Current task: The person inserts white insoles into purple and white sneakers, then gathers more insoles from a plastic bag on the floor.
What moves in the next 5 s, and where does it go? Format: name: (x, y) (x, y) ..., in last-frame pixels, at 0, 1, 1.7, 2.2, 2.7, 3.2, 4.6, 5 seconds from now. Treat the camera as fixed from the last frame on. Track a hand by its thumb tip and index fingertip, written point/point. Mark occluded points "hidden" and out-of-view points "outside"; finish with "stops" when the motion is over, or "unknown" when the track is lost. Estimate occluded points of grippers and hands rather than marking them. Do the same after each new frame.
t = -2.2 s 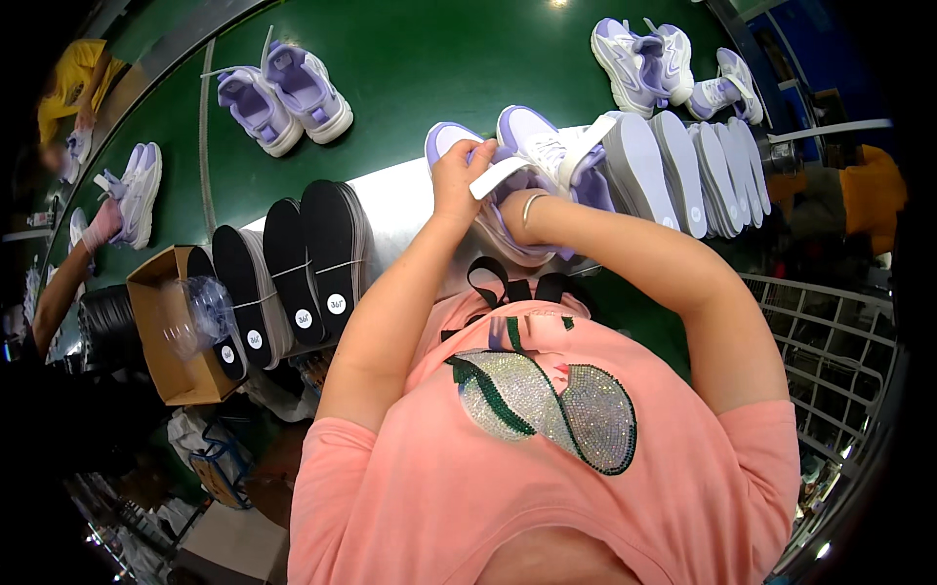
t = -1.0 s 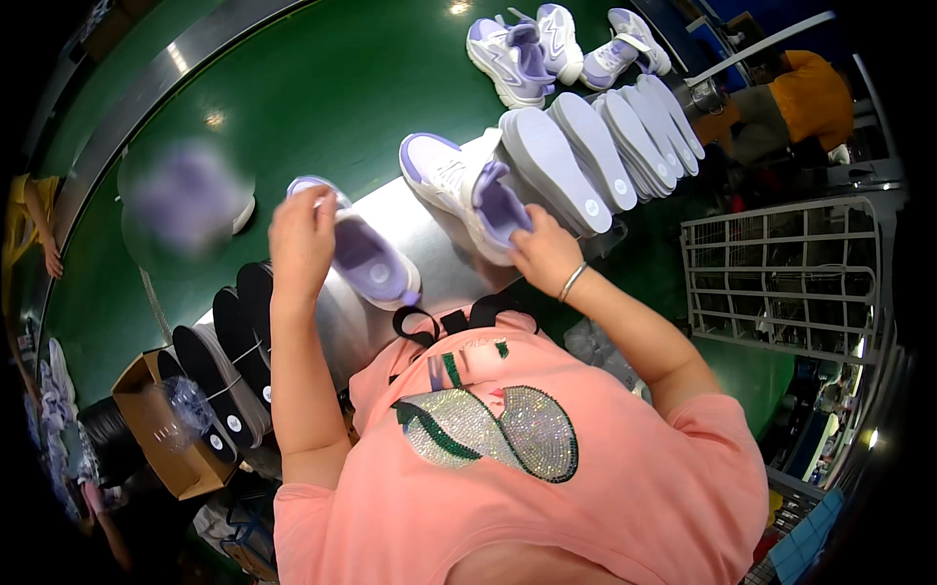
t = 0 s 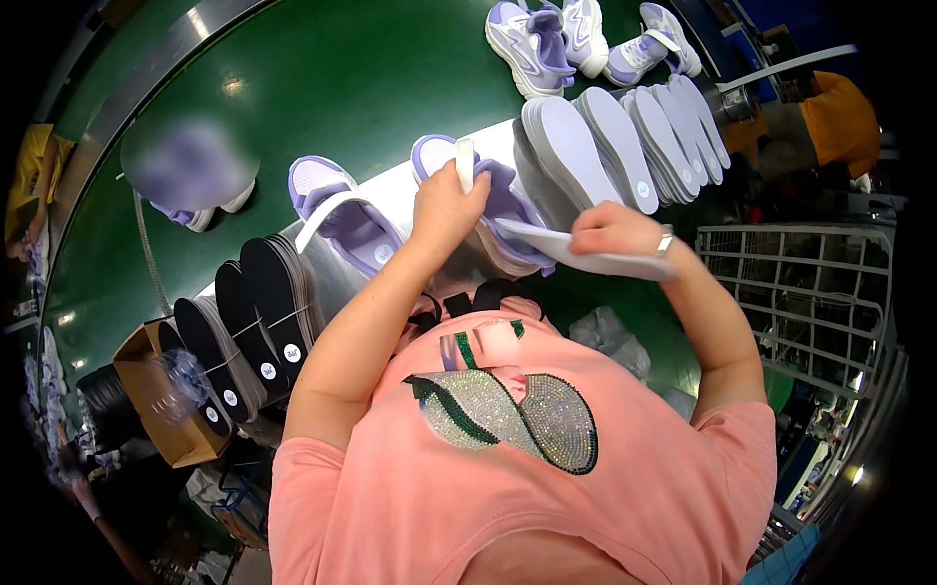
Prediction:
purple and white sneaker: (480, 205) (480, 213) (477, 203) (476, 201) (480, 204) (480, 204) (337, 107) (337, 107)
stack of white insoles: (571, 155) (571, 155) (571, 155) (571, 155) (571, 155) (571, 155) (578, 166) (577, 178)
white insole: (583, 249) (538, 255) (508, 216) (508, 217) (507, 218) (507, 219) hidden hidden
left hand: (486, 176)/(468, 176) (470, 181)/(456, 174) (474, 175)/(459, 173) (477, 178)/(462, 176) (476, 175)/(461, 173) (474, 187)/(459, 180) (457, 94)/(432, 68) (573, 157)/(535, 158)
right hand: (576, 245)/(584, 254) (524, 243)/(535, 249) (528, 246)/(532, 235) (507, 234)/(512, 231) (510, 235)/(507, 225) (528, 265)/(524, 253) (579, 169)/(589, 161) (579, 182)/(587, 152)

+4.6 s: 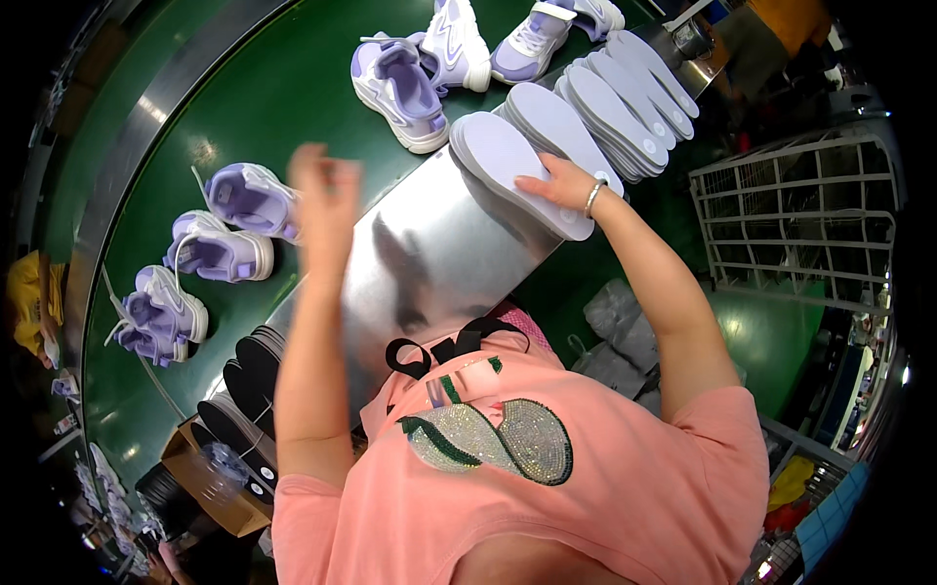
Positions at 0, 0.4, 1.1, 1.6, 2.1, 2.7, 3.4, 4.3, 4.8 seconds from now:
purple and white sneaker: (398, 94) (398, 94) (398, 94) (398, 94) (398, 94) (398, 94) (398, 94) (373, 130) (406, 213)
purple and white sneaker: (455, 44) (455, 44) (455, 44) (455, 44) (455, 44) (455, 44) (455, 44) (426, 34) (460, 164)
stack of white insoles: (520, 175) (523, 188) (528, 190) (530, 184) (509, 204) (521, 191) (555, 170) (561, 145) (561, 145)
stack of white insoles: (562, 135) (562, 135) (555, 134) (602, 109) stops
left hand: (352, 168)/(321, 148) (508, 172)/(475, 180) (538, 88)/(502, 74) (499, 123)/(453, 120) (493, 193)/(527, 201) (505, 222)/(510, 142) (537, 161)/(501, 173) (408, 164)/(397, 153) (447, 258)/(425, 245)
right hand: (517, 185)/(533, 164) (519, 201)/(525, 157) (579, 192)/(606, 140) (575, 193)/(585, 153) (525, 245)/(538, 175) (539, 234)/(546, 166) (576, 176)/(579, 154) (437, 84)/(434, 63) (551, 180)/(536, 160)

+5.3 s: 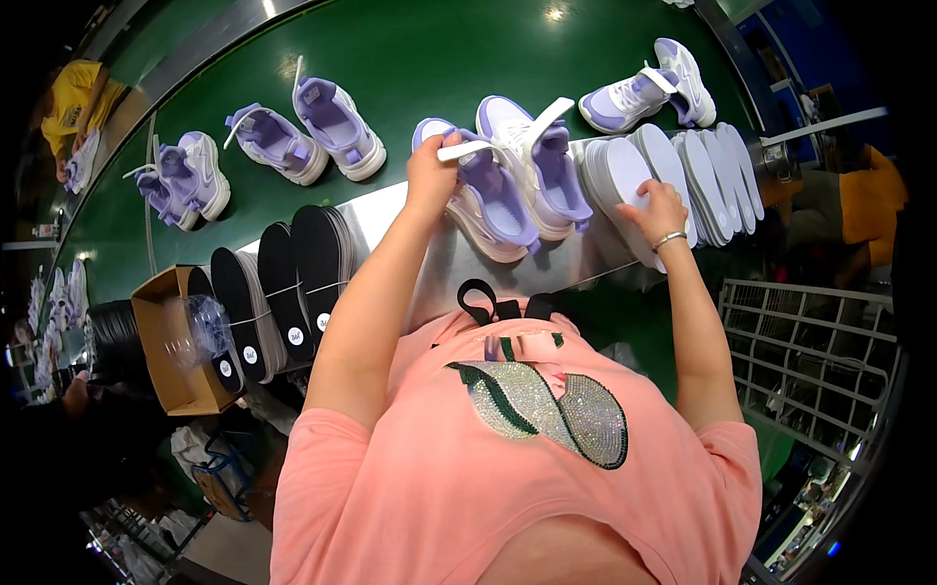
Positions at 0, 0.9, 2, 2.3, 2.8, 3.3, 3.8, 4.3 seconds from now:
purple and white sneaker: (476, 193) (478, 187) (494, 189) (501, 187) (510, 185) (512, 162) stops
purple and white sneaker: (533, 167) (533, 167) (533, 167) (533, 167) (573, 167) (578, 195) (570, 194) (563, 191)
white insole: (634, 187) (518, 204) (519, 203) (520, 202) hidden hidden hidden hidden
white insole: hidden hidden hidden hidden hidden (679, 172) (619, 239) (588, 206)
left hand: (457, 136)/(458, 152) (474, 172)/(462, 146) (491, 180)/(483, 147) (495, 177)/(491, 147) (492, 159)/(473, 115) (575, 168)/(559, 165) (572, 167)/(557, 159) (563, 165)/(551, 158)
right hand: (628, 211)/(645, 194) (545, 238)/(551, 221) (520, 226)/(517, 216) (533, 250)/(537, 242) (594, 233)/(596, 222) (675, 196)/(691, 189) (611, 238)/(612, 238) (610, 244)/(613, 233)

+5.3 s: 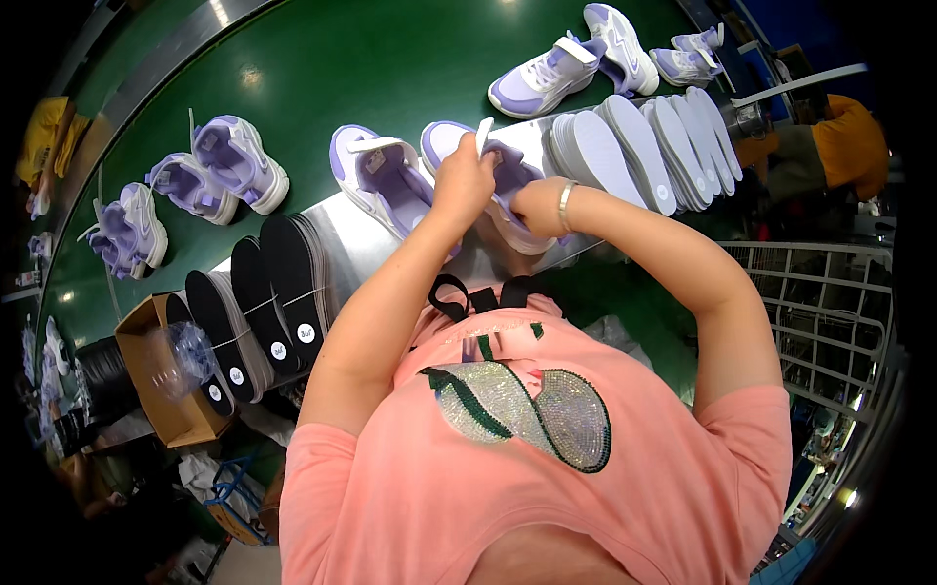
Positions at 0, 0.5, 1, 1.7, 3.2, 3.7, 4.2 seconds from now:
purple and white sneaker: (385, 183) (385, 183) (385, 155) (269, 101) stops
purple and white sneaker: (490, 184) (493, 182) (452, 177) (327, 91) stops
purple and white sneaker: (543, 79) (543, 79) (543, 79) (505, 80) (461, 166) (468, 181) (457, 174)
left hand: (490, 155)/(479, 148) (500, 155)/(482, 147) (436, 192)/(408, 136) (455, 163)/(437, 146) (483, 171)/(461, 143) (455, 131)/(454, 146) (465, 150)/(449, 139)
right hand: (529, 231)/(531, 224) (544, 241)/(542, 233) (476, 235)/(468, 215) (552, 83)/(560, 71) (576, 178)/(575, 171) (626, 167)/(637, 158) (490, 198)/(491, 191)

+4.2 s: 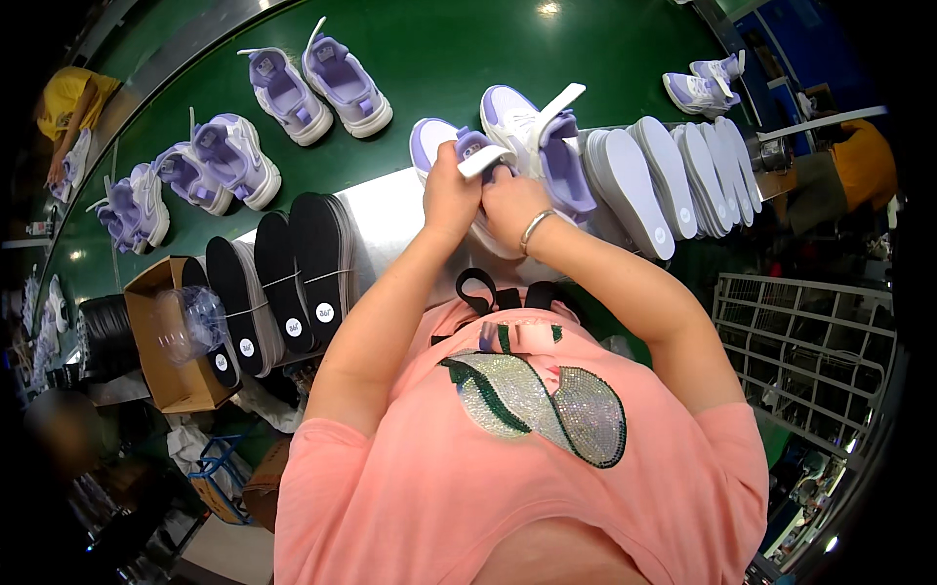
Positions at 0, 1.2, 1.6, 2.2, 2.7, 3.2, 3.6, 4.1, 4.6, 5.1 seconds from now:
purple and white sneaker: (466, 183) (475, 186) (476, 186) (452, 190) (475, 155) stops
purple and white sneaker: (537, 151) (537, 151) (537, 151) (532, 146) (555, 174) stops
white insole: hidden hidden hidden hidden (669, 156) (682, 152) (600, 222) (573, 185) hidden hidden
left hand: (476, 159)/(461, 147) (476, 182)/(467, 143) (483, 177)/(472, 144) (460, 173)/(439, 148) (558, 171)/(534, 124) (554, 144)/(537, 144) stops
right hand: (498, 211)/(499, 203) (486, 207)/(483, 192) (514, 248)/(521, 234) (534, 210)/(533, 196) (636, 176)/(643, 166) (680, 176)/(690, 179) (583, 215)/(586, 220) (589, 224)/(593, 214) (561, 208)/(564, 208) (565, 203)/(566, 202)

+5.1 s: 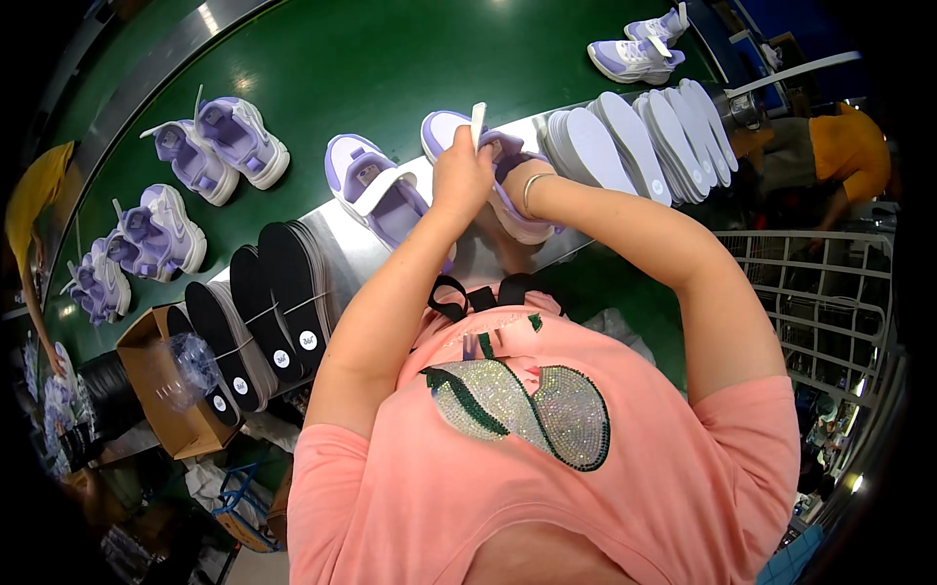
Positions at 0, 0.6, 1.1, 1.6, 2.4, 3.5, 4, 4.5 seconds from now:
purple and white sneaker: (378, 193) (378, 193) (378, 193) (378, 193) (378, 193) (378, 193) (330, 106) (293, 72)
purple and white sneaker: (490, 175) (486, 175) (490, 175) (495, 175) (488, 175) (496, 179) (405, 121) (351, 59)
left hand: (490, 146)/(474, 141) (477, 161)/(462, 149) (490, 155)/(475, 143) (495, 153)/(481, 143) (486, 153)/(470, 143) (478, 198)/(443, 150) (369, 125)/(341, 77) (444, 173)/(425, 147)
right hand: (516, 204)/(519, 201) (528, 218)/(519, 204) (539, 232)/(539, 226) (515, 199)/(514, 193) (495, 200)/(512, 197) (528, 245)/(529, 229) (489, 184)/(480, 154) (659, 67)/(657, 62)

